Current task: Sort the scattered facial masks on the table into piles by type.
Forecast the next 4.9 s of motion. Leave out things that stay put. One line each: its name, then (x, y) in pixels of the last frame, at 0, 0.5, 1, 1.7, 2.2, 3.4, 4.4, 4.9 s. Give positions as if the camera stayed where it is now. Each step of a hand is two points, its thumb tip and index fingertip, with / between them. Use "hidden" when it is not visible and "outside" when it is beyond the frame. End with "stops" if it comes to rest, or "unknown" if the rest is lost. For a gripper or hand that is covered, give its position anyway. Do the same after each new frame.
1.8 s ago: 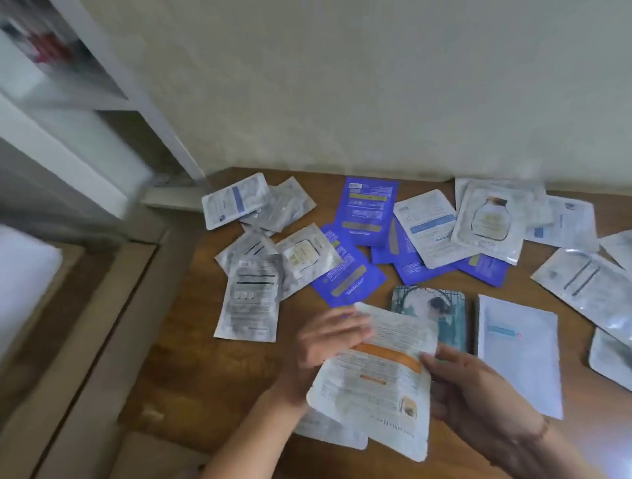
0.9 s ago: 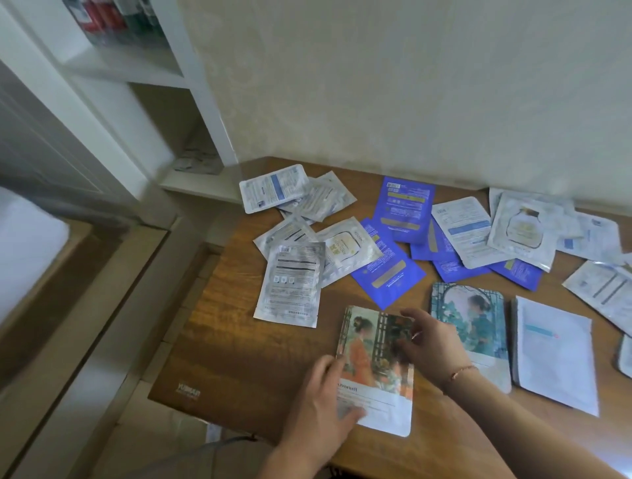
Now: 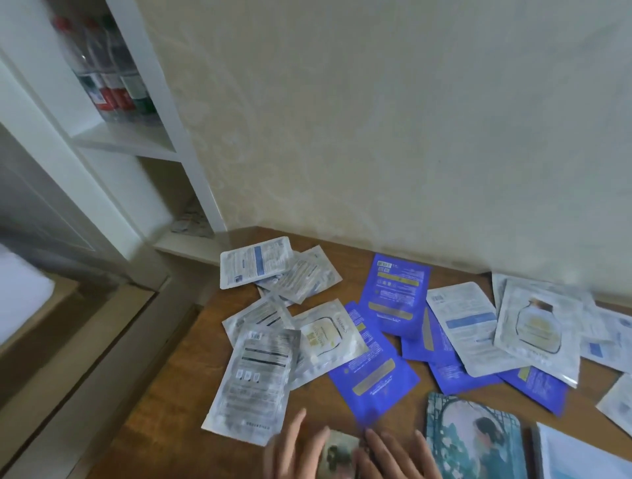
silver mask packet with bottle picture: (324, 339) (324, 335) (338, 359) (333, 337) stops
silver mask packet with printed text: (618, 403) hidden hidden hidden outside outside (609, 377) (609, 377)
left hand: (345, 445)/(339, 429) (319, 368)/(289, 315) (309, 359)/(280, 317) (417, 370)/(419, 330) (487, 375)/(481, 341) outside outside outside
right hand: outside/(330, 450) (294, 326)/(285, 292) (344, 383)/(333, 321) (499, 338)/(492, 316) outside/(623, 398) outside outside outside

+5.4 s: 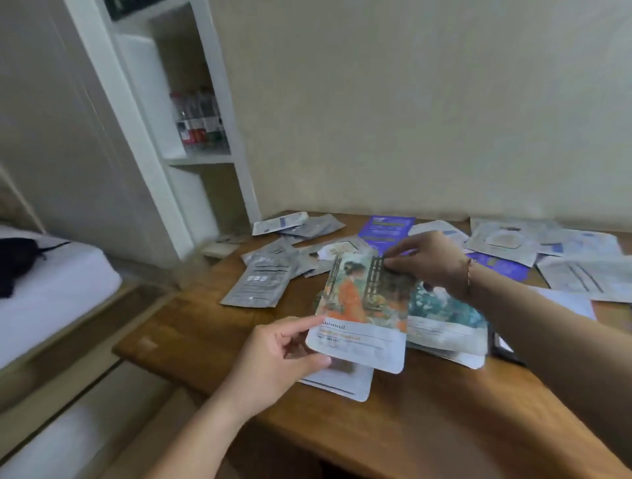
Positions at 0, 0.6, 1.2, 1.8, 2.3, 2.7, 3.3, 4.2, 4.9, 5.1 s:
orange illustrated mask packet: (362, 311) (339, 339) (331, 348) (308, 334) stops
silver mask packet with printed text: (588, 277) (588, 277) (588, 277) (573, 279) (592, 280) stops
left hand: (330, 362)/(329, 317) (310, 384)/(301, 346) (313, 394)/(312, 358) (496, 283)/(492, 267) outside outside outside outside outside outside
right hand: (386, 262)/(386, 260) (350, 291)/(358, 295) (359, 294)/(362, 297) (585, 279)/(584, 282) outside outside outside outside outside/(586, 294) outside/(593, 244)

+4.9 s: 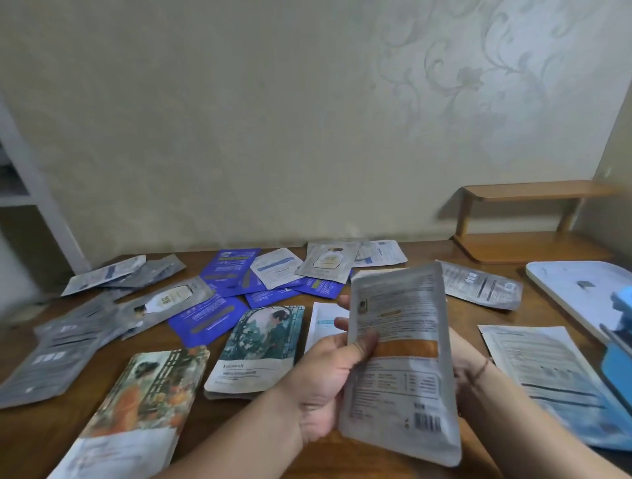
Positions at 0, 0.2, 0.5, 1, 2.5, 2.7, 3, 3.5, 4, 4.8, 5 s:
orange illustrated mask packet: (400, 360) (387, 364) (344, 316) (147, 374) (133, 423) (132, 424) (133, 415) (144, 390) stops
blue illustrated mask packet: (379, 253) (379, 253) (379, 253) (379, 253) (379, 253) (379, 253) (379, 253) (379, 253) (379, 253) (381, 260) (386, 275)
silver mask packet with bottle picture: (329, 261) (329, 261) (329, 261) (329, 261) (329, 261) (329, 261) (329, 261) (329, 261) (393, 258) (434, 262) (434, 262)
silver mask packet with printed text: (387, 285) (387, 285) (387, 285) (387, 285) (387, 285) (387, 285) (387, 285) (387, 285) (417, 298) (439, 311) (439, 311)
left hand: (380, 336)/(396, 340) (382, 338)/(396, 349) (278, 322)/(337, 340) (98, 449)/(93, 398) outside/(68, 417) outside/(74, 390) (108, 476)/(77, 388) (75, 375)/(96, 337) (167, 303)/(174, 280) (145, 329)/(134, 303) (203, 315)/(198, 275)
right hand: (382, 309)/(349, 311) (363, 295)/(337, 272) (361, 266)/(351, 255) (178, 318)/(185, 303) (178, 349)/(189, 349) (183, 358)/(191, 346) (182, 354)/(191, 347) (255, 292)/(260, 286) (380, 286)/(382, 280) (371, 279)/(382, 282) (393, 291)/(408, 297)

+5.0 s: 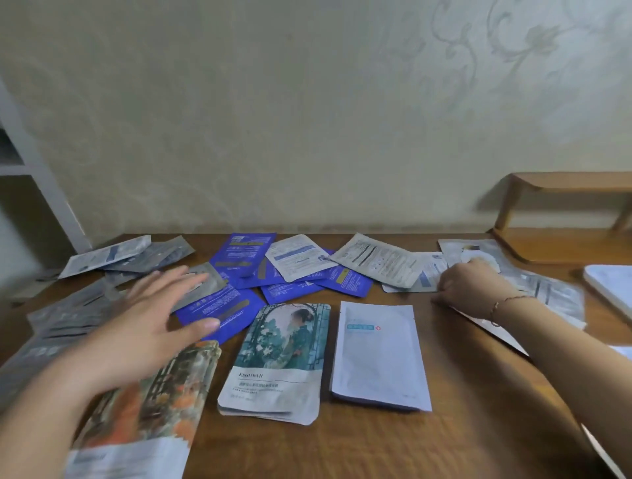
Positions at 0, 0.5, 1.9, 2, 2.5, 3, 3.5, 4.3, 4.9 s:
orange illustrated mask packet: (143, 415) (143, 415) (177, 372) (183, 364) (183, 356) (179, 344) stops
blue illustrated mask packet: (420, 272) (437, 276) (431, 273) stops
silver mask packet with printed text: (377, 261) (377, 261) (377, 261) (377, 261) (377, 261) (377, 261) (377, 261) (377, 261) (396, 250)
left hand: (219, 318)/(213, 267) (452, 405)/(436, 312) (148, 431)/(149, 355) (156, 420)/(156, 351) (160, 413)/(131, 330) (278, 426)/(277, 355) (270, 415)/(255, 377) (281, 412)/(246, 371) (338, 280)/(325, 253)
right hand: (432, 292)/(450, 300) (436, 305)/(440, 283) (204, 306)/(214, 311) (211, 307)/(212, 305) (220, 309)/(228, 297) (267, 328)/(274, 292) (292, 411)/(286, 315) (315, 285)/(315, 271) (406, 272)/(415, 260)

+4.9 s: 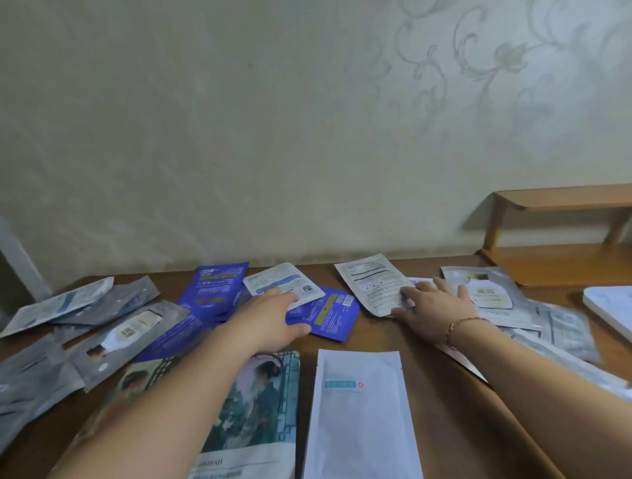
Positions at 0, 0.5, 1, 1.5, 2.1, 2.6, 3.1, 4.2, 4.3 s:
blue illustrated mask packet: (284, 284) (287, 290) (338, 281) (525, 469) outside hidden hidden hidden hidden
blue illustrated mask packet: (57, 305) (57, 305) (57, 305) (57, 305) (57, 305) (57, 305) (57, 305) (29, 330) (41, 333)
silver mask packet with printed text: (376, 283) (371, 283) (367, 280) stops
left hand: (313, 323)/(300, 290) (277, 311)/(275, 306) (275, 212)/(283, 226) outside/(495, 433) outside unknown
right hand: (389, 307)/(399, 291) (380, 311)/(389, 275) (353, 303)/(346, 274) (532, 459)/(541, 390) (543, 364)/(524, 351) unknown

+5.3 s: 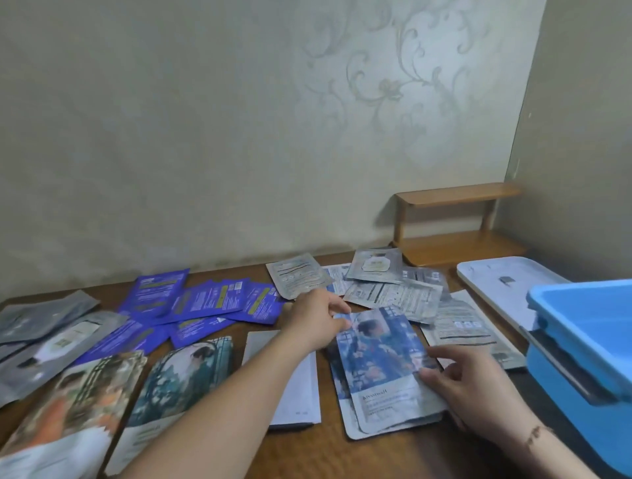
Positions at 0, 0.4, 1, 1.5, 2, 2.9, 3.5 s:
blue illustrated mask packet: (388, 367) (377, 376) (378, 382) (384, 374) stops
blue illustrated mask packet: (339, 278) (339, 278) (339, 278) (339, 278) (312, 282) (253, 304) (324, 345)
silver mask packet with printed text: (298, 275) (298, 275) (298, 275) (298, 273) (258, 278) (180, 281) (180, 281)
left hand: (355, 318)/(350, 308) (341, 322)/(340, 321) (337, 326)/(338, 322) (317, 291)/(320, 278) (249, 295)/(249, 292) (232, 319)/(253, 294) (228, 384)/(312, 363)
right hand: (414, 368)/(417, 353) (393, 389)/(389, 364) (393, 443)/(364, 389) (337, 301)/(338, 297) (303, 297)/(302, 293) (342, 289)/(331, 259) (303, 281)/(309, 278)

